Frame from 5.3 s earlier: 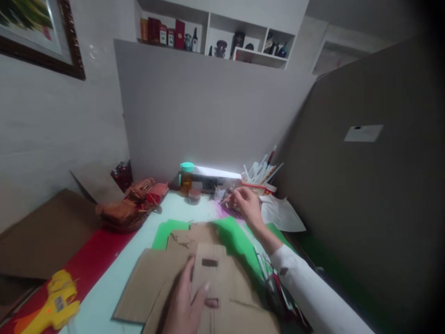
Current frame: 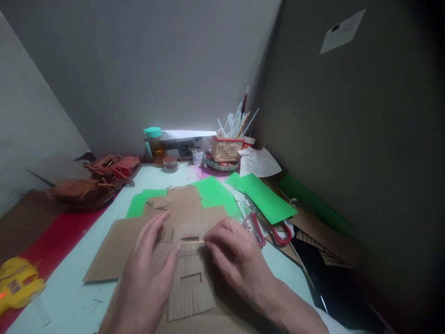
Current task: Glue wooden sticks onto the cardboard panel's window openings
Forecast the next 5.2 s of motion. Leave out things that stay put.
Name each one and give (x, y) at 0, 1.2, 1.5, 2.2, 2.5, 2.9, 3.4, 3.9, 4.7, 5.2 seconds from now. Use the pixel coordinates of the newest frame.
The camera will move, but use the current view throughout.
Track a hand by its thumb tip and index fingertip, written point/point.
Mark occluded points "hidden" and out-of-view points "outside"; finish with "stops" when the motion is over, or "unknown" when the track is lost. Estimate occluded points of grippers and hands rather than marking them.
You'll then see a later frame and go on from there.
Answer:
thin wooden stick: (193, 242) (198, 258) hidden hidden hidden hidden (204, 328) (200, 266) (204, 264) (206, 263)
left hand: (178, 237)/(174, 216) (188, 266)/(195, 287) (190, 270)/(196, 289) (178, 279)/(193, 292) (183, 282)/(195, 293) (182, 271)/(196, 283) (198, 325)/outside (198, 261)/(195, 289) (195, 254)/(188, 281) (207, 276)/(203, 309)
right hand: (211, 241)/(205, 249) (204, 262)/(209, 276) (204, 265)/(205, 277) (207, 281)/(207, 290) (208, 287)/(208, 297) (209, 286)/(200, 281) outside (205, 263)/(211, 292) (197, 265)/(205, 300) (210, 243)/(214, 272)

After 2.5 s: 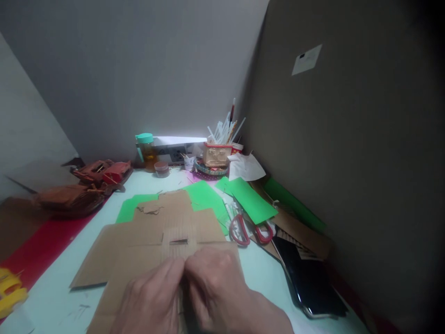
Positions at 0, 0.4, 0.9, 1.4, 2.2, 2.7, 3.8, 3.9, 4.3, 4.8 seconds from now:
thin wooden stick: hidden hidden (188, 317) (186, 263) (189, 261) (192, 260) (229, 216) (225, 218) (210, 226) (191, 236)
left hand: (170, 281)/(183, 291) (170, 271)/(183, 282) (182, 315)/outside (184, 259)/(181, 285) (181, 252)/(175, 277) (191, 271)/(187, 302) unknown
right hand: (193, 283)/(194, 292) (195, 283)/(188, 280) (189, 321)/outside (190, 259)/(195, 286) (183, 261)/(189, 293) (195, 241)/(198, 268) (225, 218)/(223, 213) (222, 226)/(218, 219) (184, 270)/(191, 271) (200, 232)/(207, 241)

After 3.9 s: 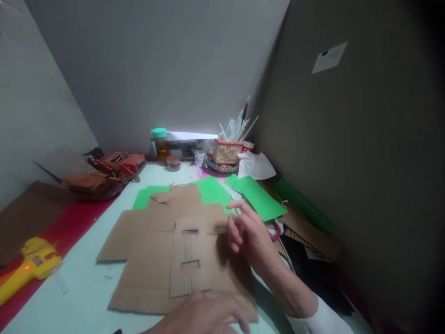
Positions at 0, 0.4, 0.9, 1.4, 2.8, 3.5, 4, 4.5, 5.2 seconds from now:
small cardboard panel with two window openings: (191, 251) (191, 251) (191, 251) (188, 255) (194, 235) (193, 233) (190, 242) (191, 241) (191, 238)
thin wooden stick: (236, 212) (221, 218) (203, 225) (201, 225) (193, 239) stops
left hand: (233, 311)/(232, 332) (195, 260)/(207, 258) (186, 242)/(172, 243) (188, 242)/(177, 242) (188, 229)/(179, 230) (183, 228)/(181, 226) (173, 242)/(173, 228) unknown
right hand: (232, 218)/(229, 211) (197, 253)/(203, 256) (211, 223)/(216, 232) (211, 222)/(216, 231) (207, 237)/(211, 251) (204, 236)/(214, 253) (201, 238)/(211, 253) (203, 234)/(204, 256) (204, 234)/(211, 261)

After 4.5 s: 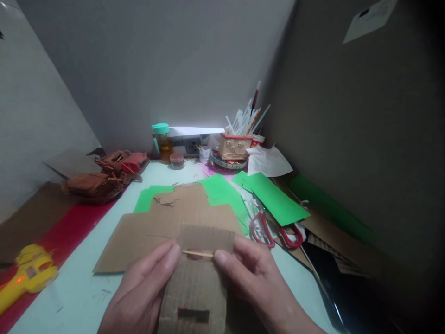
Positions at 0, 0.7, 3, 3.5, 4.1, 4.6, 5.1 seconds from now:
small cardboard panel with two window openings: (198, 285) (197, 283) hidden hidden hidden hidden outside
thin wooden stick: (199, 253) (199, 253) hidden hidden hidden hidden outside
yellow hot glue gun: (29, 272) (29, 272) (29, 272) (29, 272) (21, 285) (8, 282) (145, 207)
right hand: (213, 250)/(214, 276) (214, 249)/(224, 281) (124, 269)/(142, 273) unknown

